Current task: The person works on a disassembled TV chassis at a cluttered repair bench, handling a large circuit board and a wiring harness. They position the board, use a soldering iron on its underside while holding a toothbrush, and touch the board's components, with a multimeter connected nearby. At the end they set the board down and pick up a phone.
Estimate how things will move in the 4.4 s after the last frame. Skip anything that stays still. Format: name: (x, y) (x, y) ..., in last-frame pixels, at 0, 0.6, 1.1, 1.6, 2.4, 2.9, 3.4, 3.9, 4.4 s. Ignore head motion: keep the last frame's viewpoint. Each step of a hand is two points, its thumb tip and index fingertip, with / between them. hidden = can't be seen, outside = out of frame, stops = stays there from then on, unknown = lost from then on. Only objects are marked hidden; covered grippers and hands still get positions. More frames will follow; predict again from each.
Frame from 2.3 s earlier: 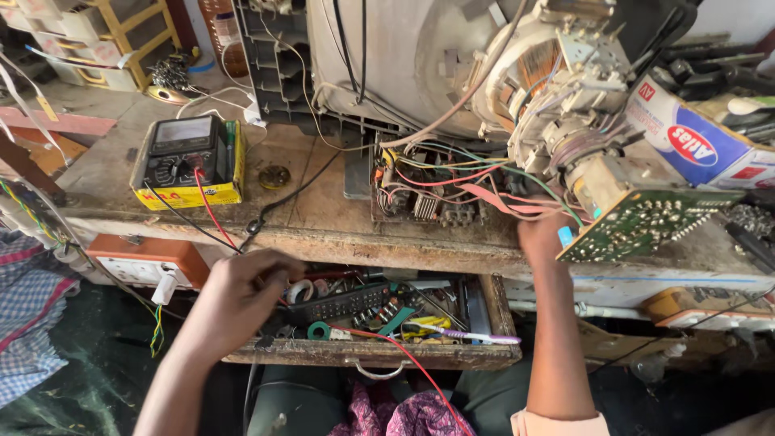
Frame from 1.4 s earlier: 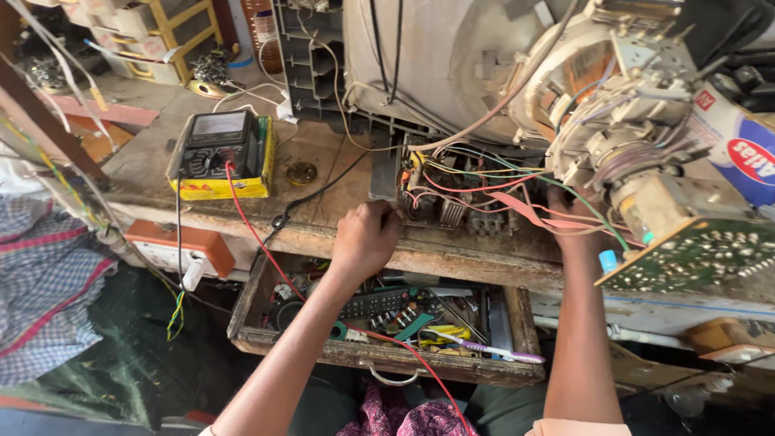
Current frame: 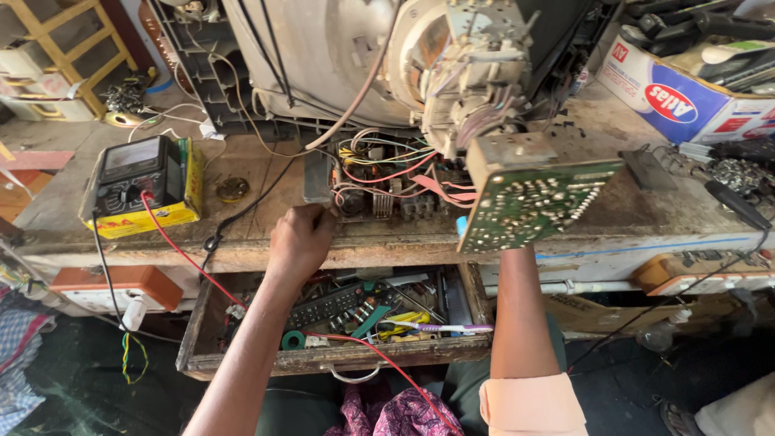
large TV main circuit board: (406, 184) (393, 185) (386, 188) (387, 186) (386, 190) (413, 182) stops
right hand: (480, 177)/(497, 169) (485, 170)/(497, 161) (476, 174)/(490, 162) (482, 171)/(493, 158) (486, 172)/(499, 155) (488, 153)/(500, 135) (501, 162)/(512, 152) (493, 170)/(500, 167) (497, 165)/(501, 157)

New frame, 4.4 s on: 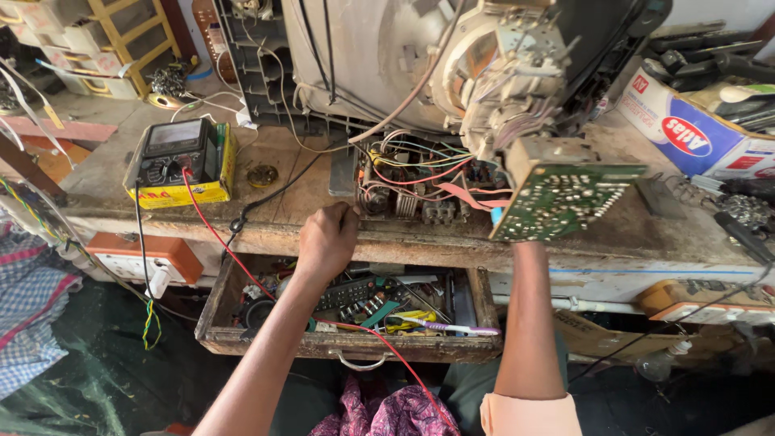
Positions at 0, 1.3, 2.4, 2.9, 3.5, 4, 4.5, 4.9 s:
large TV main circuit board: (430, 185) (431, 197) (438, 202) (429, 205) (420, 207) (420, 226) (420, 254) (412, 266)
left hand: (353, 210)/(349, 218) (351, 227)/(349, 238) (354, 230)/(355, 243) (355, 233)/(355, 255) (346, 245)/(346, 262) (342, 259)/(349, 274) (336, 304)/(342, 317) (312, 302)/(315, 317)
right hand: (512, 182)/(517, 175) (499, 215)/(507, 207) (515, 215)/(520, 195) (515, 216)/(523, 202) (491, 228)/(492, 217) (513, 236)/(510, 227) (517, 283)/(515, 268) (499, 318)/(502, 313)

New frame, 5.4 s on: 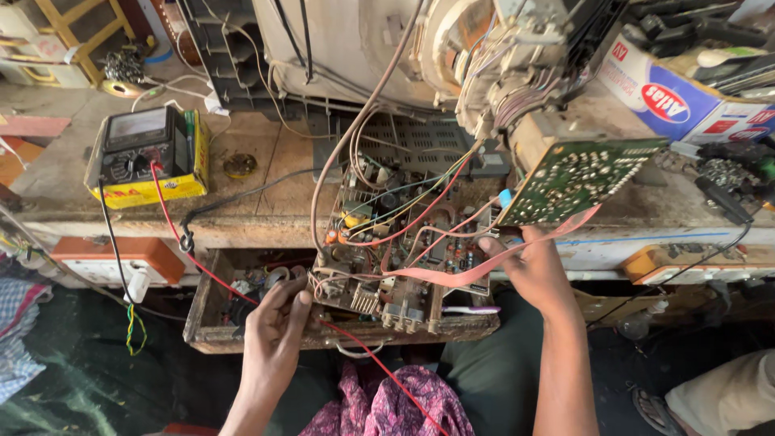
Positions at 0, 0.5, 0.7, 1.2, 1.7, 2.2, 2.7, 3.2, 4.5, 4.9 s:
large TV main circuit board: (406, 248) (401, 264) (399, 263) (401, 259) stops
left hand: (304, 295)/(311, 280) (294, 243)/(306, 232) (294, 235)/(305, 226) (300, 233)/(310, 224) (296, 235)/(301, 224) (351, 341)/(327, 299) (369, 336)/(335, 290) (380, 351)/(348, 307) (344, 337)/(330, 289) (347, 335)/(327, 298)
right hand: (479, 242)/(491, 227) (459, 331)/(496, 297) (458, 331)/(482, 299) (440, 306)/(438, 290) (442, 305)/(440, 290) (447, 303)/(442, 289) (443, 302)/(439, 289) (435, 303)/(439, 291) (361, 306)/(373, 301) (359, 301)/(377, 300)

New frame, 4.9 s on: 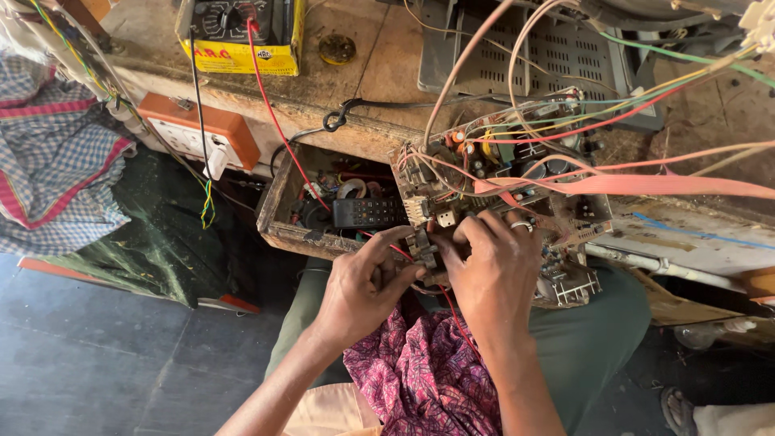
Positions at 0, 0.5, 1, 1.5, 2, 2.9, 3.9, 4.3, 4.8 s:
left hand: (419, 271)/(405, 227) (421, 266)/(406, 270) (419, 265)/(408, 273) (420, 266)/(409, 276) (420, 265)/(407, 274) (400, 254)/(395, 257) (402, 236)/(392, 230) stops
right hand: (438, 240)/(461, 244) (443, 247)/(462, 242) (440, 245)/(456, 241) (444, 243)/(451, 235) (438, 245)/(439, 227) (442, 247)/(444, 234) (561, 277)/(567, 274) (557, 271)/(566, 264) (545, 266)/(560, 257)

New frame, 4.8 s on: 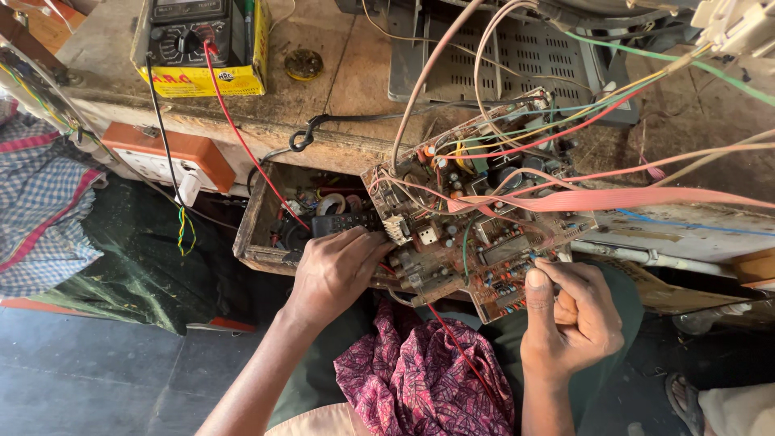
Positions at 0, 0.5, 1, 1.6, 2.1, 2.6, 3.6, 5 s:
large TV main circuit board: (478, 212) (478, 211) (479, 213) (478, 213) (488, 211) (493, 220) (491, 210) (482, 216)
left hand: (385, 251)/(379, 242) (384, 247)/(380, 239) (386, 245)/(382, 239) (385, 296)/(383, 261) (387, 257)/(385, 222) (383, 245)/(387, 224) (369, 254)/(378, 235) (379, 250)/(380, 228)
right hand: (533, 271)/(548, 260) (532, 269)/(547, 257) (532, 269)/(546, 257) (533, 267)/(544, 259) (526, 269)/(537, 258) (522, 274)/(532, 263) (608, 278)/(611, 275) (587, 274)/(581, 271)

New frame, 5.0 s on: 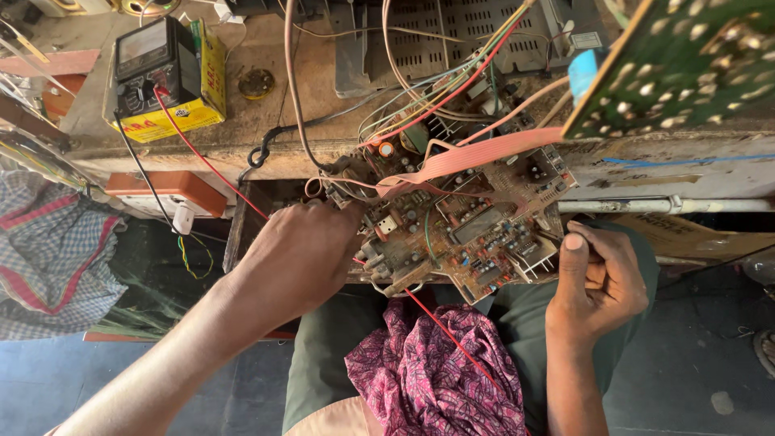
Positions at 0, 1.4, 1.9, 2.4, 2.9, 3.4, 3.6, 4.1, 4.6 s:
large TV main circuit board: (446, 194) (447, 187) (475, 205) (506, 198) (461, 158) (455, 157) (454, 156) (455, 158) (471, 155)
left hand: (351, 245)/(350, 223) (325, 187)/(328, 162) (319, 192)/(321, 167) (227, 213)/(212, 204) (291, 71)/(290, 81) (322, 53)/(329, 67) (328, 54)/(339, 71) (331, 82)/(334, 94) (298, 236)/(296, 227)
right hand: (575, 235)/(573, 233) (571, 250)/(571, 220) (627, 253)/(646, 216) (681, 206)/(661, 180) (601, 230)/(593, 203) (585, 234)/(587, 208) (580, 238)/(578, 212) (578, 244)/(573, 217) (571, 246)/(567, 220)

